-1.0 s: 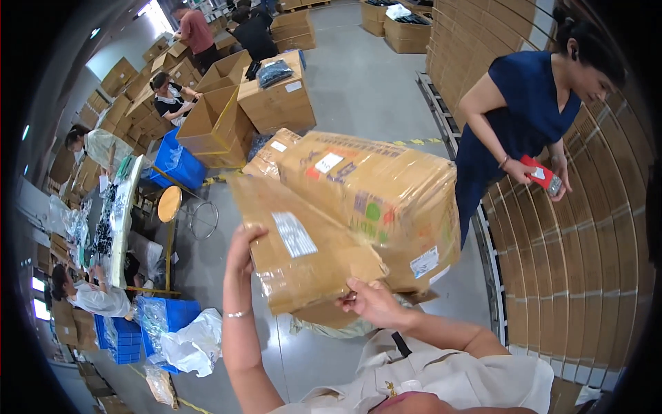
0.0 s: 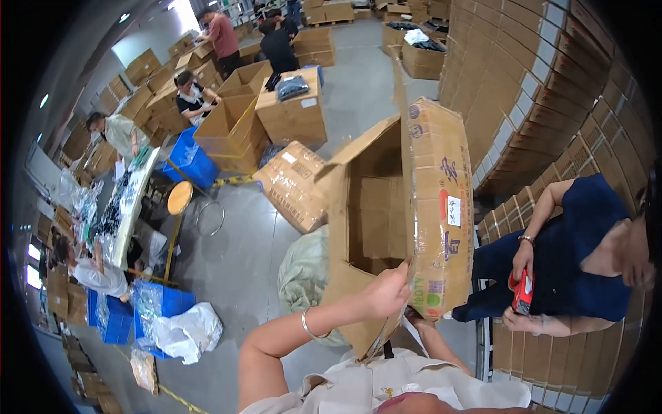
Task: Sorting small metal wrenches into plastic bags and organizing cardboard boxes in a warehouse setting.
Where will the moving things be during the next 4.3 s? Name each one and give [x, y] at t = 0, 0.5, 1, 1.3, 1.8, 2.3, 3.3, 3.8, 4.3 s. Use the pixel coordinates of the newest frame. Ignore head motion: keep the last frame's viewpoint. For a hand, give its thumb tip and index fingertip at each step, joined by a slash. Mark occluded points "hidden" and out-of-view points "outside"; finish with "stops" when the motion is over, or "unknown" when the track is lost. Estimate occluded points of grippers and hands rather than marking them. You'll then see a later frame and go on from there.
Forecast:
open taped cardboard box: [401, 215] [431, 58] [382, 80] [382, 80] [382, 80] [382, 80] [382, 80] hidden hidden
large pale green woven sack: [308, 282] [308, 282] [308, 282] [308, 282] [308, 282] [308, 282] [290, 270] [279, 256] [220, 264]
left hand: [409, 284]/[409, 267] [418, 57]/[395, 30] [291, 289]/[290, 288] [285, 352]/[286, 352] [282, 347]/[280, 346] [297, 329]/[295, 330] [193, 324]/[194, 321] [188, 362]/[191, 365] [185, 354]/[186, 356]
right hand: [435, 291]/[425, 287] [441, 122]/[432, 116] [376, 280]/[377, 282] [368, 309]/[369, 312] [300, 356]/[299, 356] [314, 329]/[316, 332] [320, 321]/[320, 320] [284, 294]/[289, 293] [251, 281]/[257, 281]

